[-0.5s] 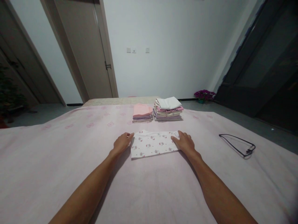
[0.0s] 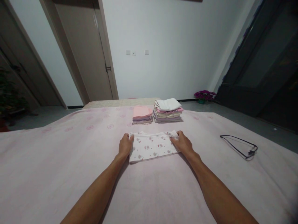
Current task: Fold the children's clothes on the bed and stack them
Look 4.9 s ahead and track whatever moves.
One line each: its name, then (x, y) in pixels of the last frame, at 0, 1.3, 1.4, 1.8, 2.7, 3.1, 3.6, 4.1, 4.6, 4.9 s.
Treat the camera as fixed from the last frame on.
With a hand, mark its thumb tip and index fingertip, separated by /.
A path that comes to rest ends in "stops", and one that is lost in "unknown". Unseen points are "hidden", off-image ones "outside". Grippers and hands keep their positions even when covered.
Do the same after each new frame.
white patterned children's garment: (154, 146) (136, 149) (135, 149) (134, 149) (138, 148) (133, 149) (140, 146) (149, 146) (152, 141) (152, 141)
left hand: (132, 135)/(131, 138) (122, 141)/(122, 141) (120, 142)/(120, 141) (119, 144)/(118, 141) (122, 156)/(121, 145) (111, 146)/(109, 142) (120, 139)/(120, 137) (144, 131)/(144, 130) (154, 146)/(152, 138) (157, 150)/(155, 140)
right hand: (172, 138)/(175, 135) (148, 147)/(148, 138) (148, 147)/(148, 138) (148, 147)/(149, 138) (157, 145)/(156, 136) (148, 146)/(146, 136) (134, 149)/(133, 143) (149, 142)/(146, 135) (162, 142)/(158, 134) (164, 144)/(160, 136)

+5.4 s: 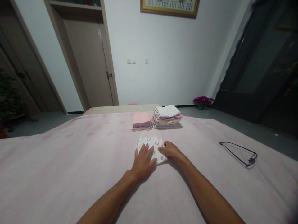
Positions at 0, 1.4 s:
left hand: (154, 160)/(153, 148) (118, 155)/(120, 147)

